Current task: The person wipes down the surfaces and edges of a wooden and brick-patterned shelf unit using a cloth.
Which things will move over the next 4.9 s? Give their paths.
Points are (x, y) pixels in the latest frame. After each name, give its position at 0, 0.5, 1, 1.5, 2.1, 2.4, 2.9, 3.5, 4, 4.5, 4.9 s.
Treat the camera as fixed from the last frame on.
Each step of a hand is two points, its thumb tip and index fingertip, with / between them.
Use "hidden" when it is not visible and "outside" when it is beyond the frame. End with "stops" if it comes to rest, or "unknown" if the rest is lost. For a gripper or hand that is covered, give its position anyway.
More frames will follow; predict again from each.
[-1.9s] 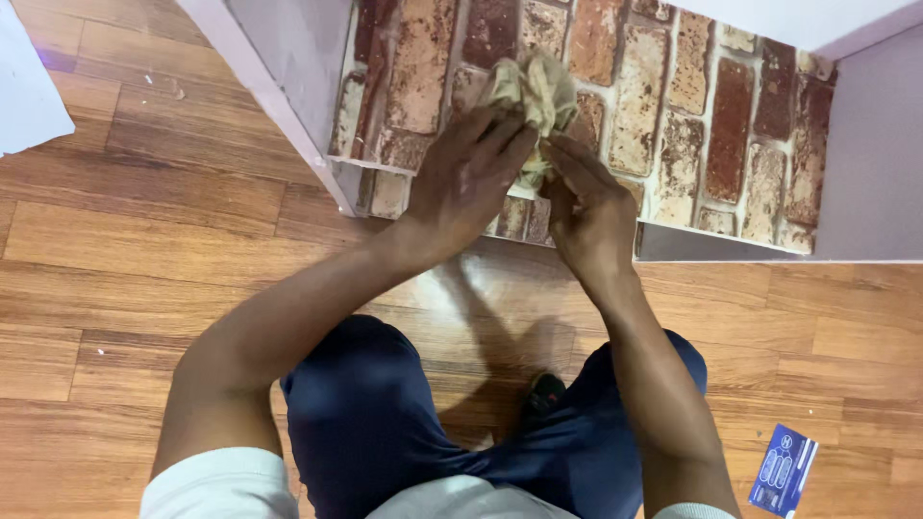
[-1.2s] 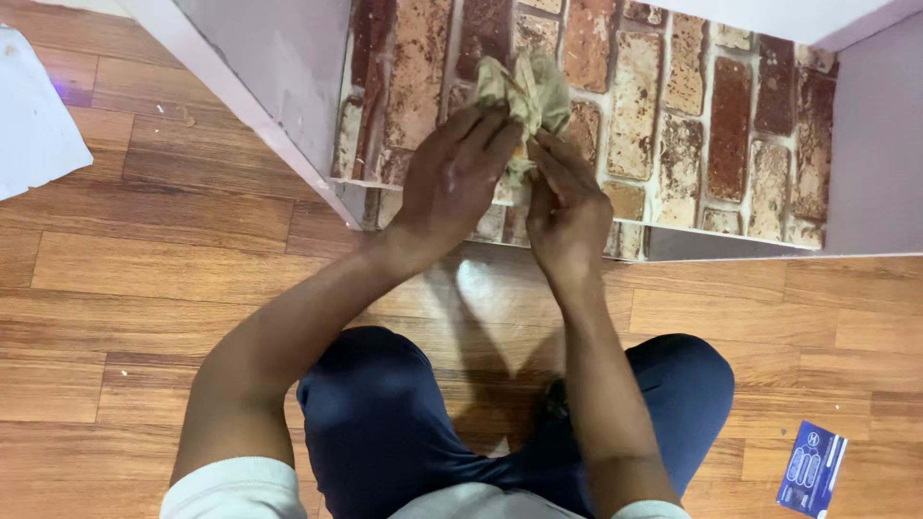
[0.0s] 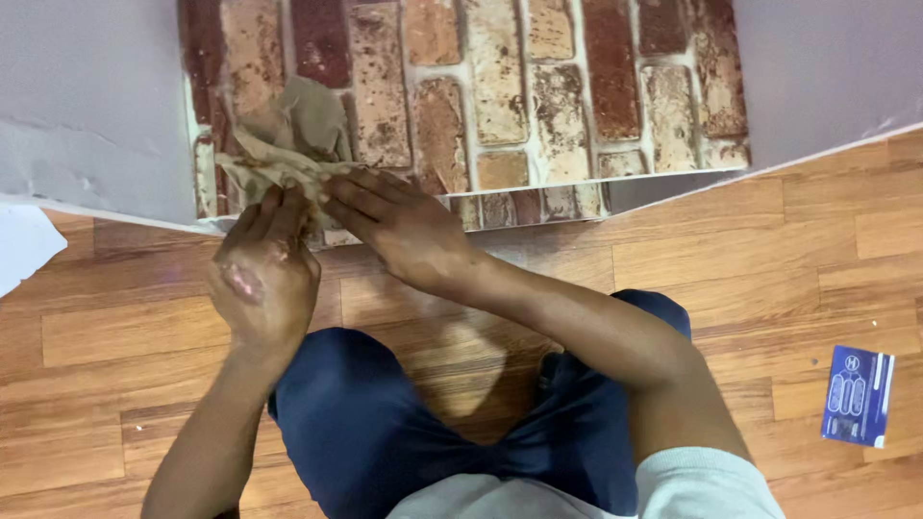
crumpled beige cloth: (293, 147) (674, 99) (661, 105) (624, 82) (631, 46) (341, 89) (395, 83) (289, 134) (220, 151) (226, 118) (237, 73)
left hand: (285, 211)/(297, 193) (644, 152)/(659, 139) (629, 171)/(646, 137) (572, 151)/(590, 114) (613, 100)/(608, 92) (325, 151)/(333, 126) (400, 133)/(402, 117) (309, 189)/(304, 162) (250, 225)/(232, 192) (253, 178)/(235, 138) (250, 131)/(250, 100)
right hand: (370, 232)/(325, 199) (715, 168)/(703, 136) (679, 196)/(669, 160) (624, 172)/(628, 128) (621, 104)/(603, 91) (378, 157)/(354, 123) (441, 148)/(422, 121) (359, 188)/(331, 168) (304, 213)/(277, 199) (299, 163)/(274, 146) (292, 124)/(273, 101)

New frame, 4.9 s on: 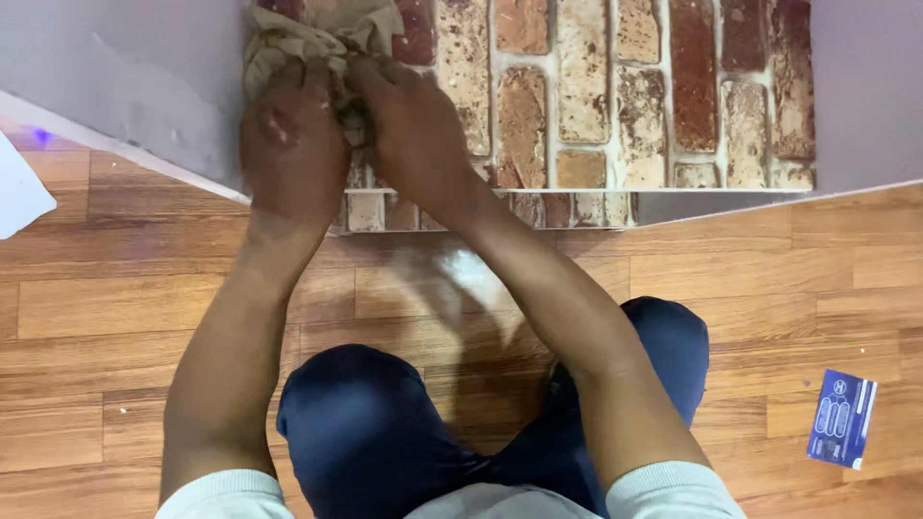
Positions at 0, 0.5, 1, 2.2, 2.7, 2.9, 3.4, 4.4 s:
crumpled beige cloth: (320, 43) (524, 78) (684, 133) (790, 116) (651, 34) (567, 103) (431, 35) (318, 89)
left hand: (322, 107)/(328, 74) (508, 145)/(522, 110) (636, 200)/(671, 165) (744, 172)/(765, 132) (627, 97)/(659, 44) (536, 186)/(561, 136) (407, 106)/(420, 49) (322, 168)/(301, 119)
right hand: (368, 105)/(353, 77) (574, 143)/(558, 118) (722, 220)/(707, 185) (790, 193)/(805, 160) (636, 109)/(648, 66) (587, 201)/(580, 157) (462, 94)/(449, 67) (367, 170)/(348, 122)

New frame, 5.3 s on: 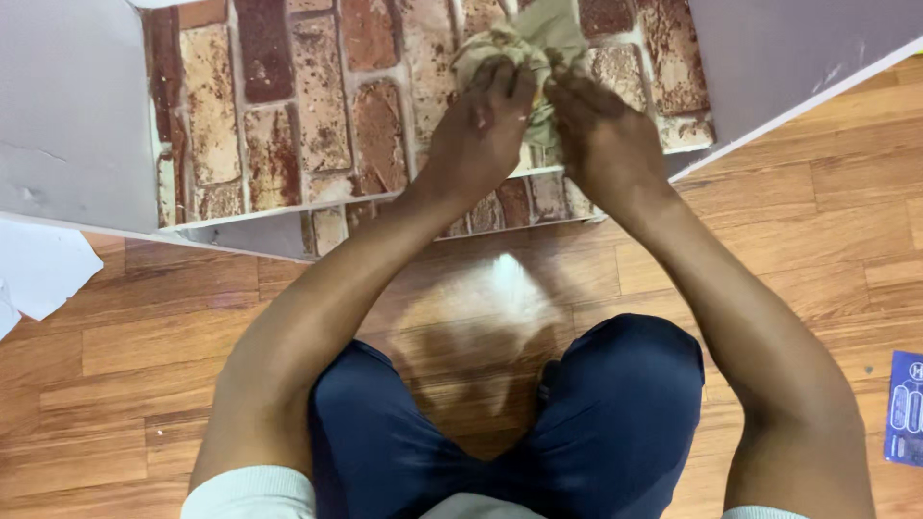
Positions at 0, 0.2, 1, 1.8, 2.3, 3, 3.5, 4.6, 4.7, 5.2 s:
crumpled beige cloth: (531, 52) (642, 54) (495, 244) (314, 236) (534, 205) (504, 217) (548, 198) hidden hidden (368, 221)
left hand: (512, 106)/(524, 62) (597, 107)/(634, 58) (494, 218)/(504, 217) (318, 261)/(312, 248) (525, 224)/(531, 198) (492, 224)/(495, 199) (542, 223)/(550, 195) (546, 193)/(547, 185) (512, 196)/(513, 190) (379, 233)/(366, 215)
right hand: (558, 107)/(545, 85) (650, 117)/(655, 88) (504, 239)/(506, 239) (345, 262)/(325, 243) (545, 222)/(539, 204) (498, 217)/(506, 190) (552, 213)/(561, 194) (545, 198)/(565, 180) (505, 206)/(522, 188) (391, 239)/(383, 222)

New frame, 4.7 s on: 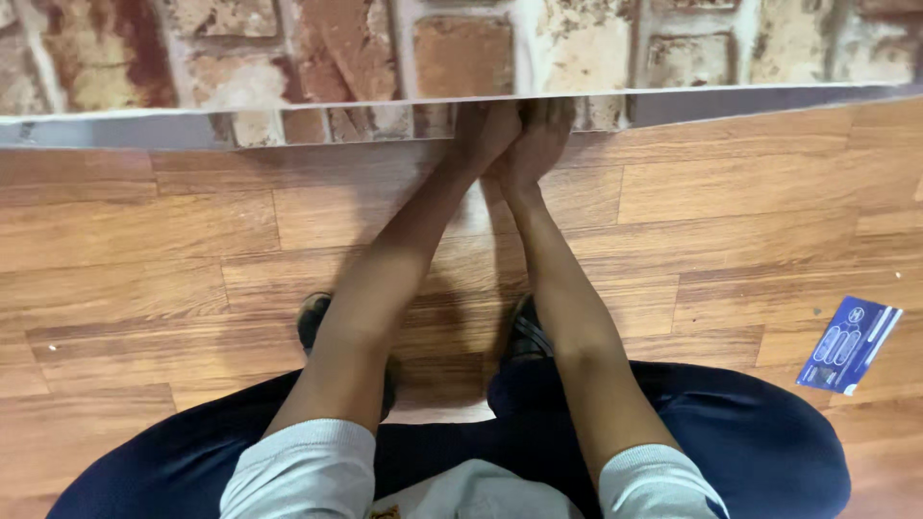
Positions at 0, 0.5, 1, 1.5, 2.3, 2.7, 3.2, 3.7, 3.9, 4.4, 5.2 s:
crumpled beige cloth: hidden (313, 104) (274, 111) (234, 118) (481, 98) (534, 100) (552, 92) (444, 217) (453, 383) (410, 380) hidden
left hand: (517, 90)/(518, 81) (329, 123)/(309, 95) (390, 100)/(385, 79) (257, 160)/(235, 134) (481, 118)/(491, 95) (523, 122)/(538, 78) (538, 133)/(559, 108) (468, 192)/(473, 164) (412, 400)/(424, 348) (350, 380)/(342, 358) unknown
right hand: (508, 107)/(535, 83) (347, 135)/(335, 108) (382, 107)/(384, 86) (277, 155)/(258, 128) (496, 115)/(501, 95) (550, 105)/(547, 82) (555, 136)/(574, 114) (501, 223)/(513, 127) (485, 424)/(484, 394) (410, 382)/(396, 371) unknown

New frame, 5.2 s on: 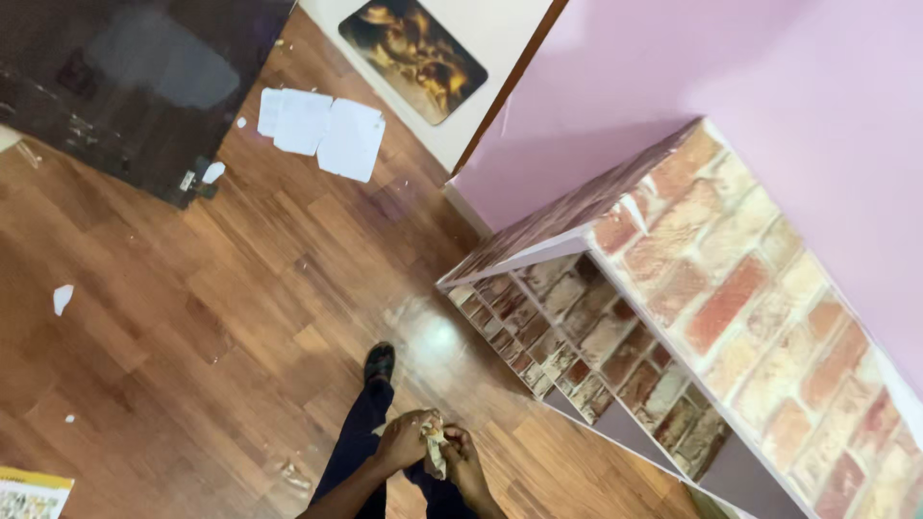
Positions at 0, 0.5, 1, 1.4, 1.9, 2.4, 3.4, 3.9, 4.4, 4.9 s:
crumpled beige cloth: (434, 440) (466, 508) outside (269, 424) (304, 317) (402, 217) (445, 156) (439, 136) (487, 84) (493, 85)
left hand: (435, 435)/(435, 421) (452, 495)/(475, 489) outside/(415, 515) (255, 413)/(273, 388) (289, 301)/(304, 276) (402, 177)/(412, 188) (467, 143)/(484, 167) (452, 120)/(464, 143) (493, 69)/(505, 100) (500, 60)/(515, 86)
right hand: (441, 434)/(440, 423) (463, 508)/(468, 471) outside/(421, 496) (275, 439)/(289, 414) (303, 326)/(319, 310) (409, 240)/(434, 210) (417, 152)/(458, 189) (425, 129)/(452, 161) (470, 72)/(476, 121) (472, 78)/(482, 119)

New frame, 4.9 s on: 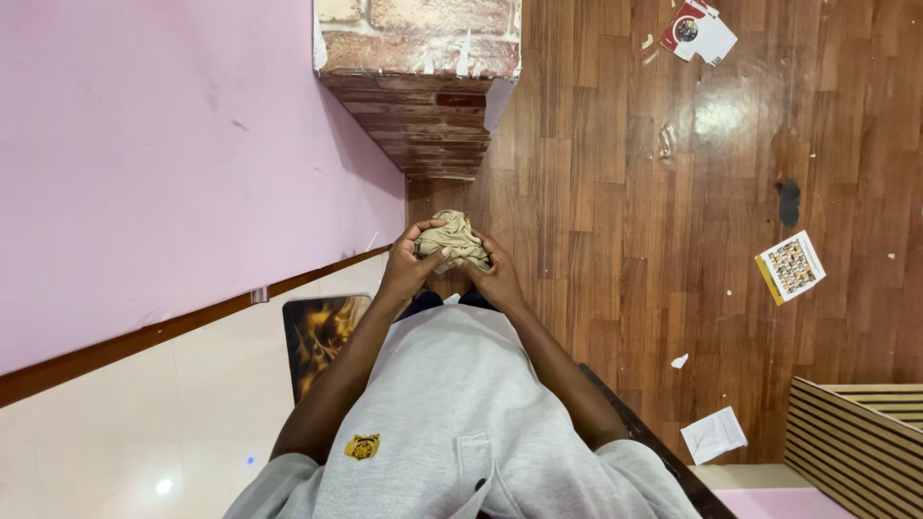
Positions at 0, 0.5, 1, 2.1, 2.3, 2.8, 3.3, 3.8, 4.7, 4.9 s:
crumpled beige cloth: (453, 241) (492, 252) (456, 252) (479, 114) (469, 100) (440, 124) (401, 127) (382, 119) (441, 138) (390, 143)
left hand: (449, 249)/(446, 224) (495, 251)/(488, 228) (455, 254)/(447, 230) (456, 129)/(459, 119) (444, 117)/(443, 111) (437, 151)/(429, 136) (408, 160)/(387, 138) (397, 151)/(371, 129) (446, 170)/(425, 145) (411, 167)/(389, 150)
right hand: (457, 260)/(466, 229) (497, 262)/(498, 238) (464, 260)/(472, 237) (452, 130)/(467, 115) (452, 123)/(461, 108) (435, 145)/(437, 133) (402, 147)/(395, 132) (392, 139)/(385, 121) (416, 154)/(412, 146) (399, 158)/(393, 151)

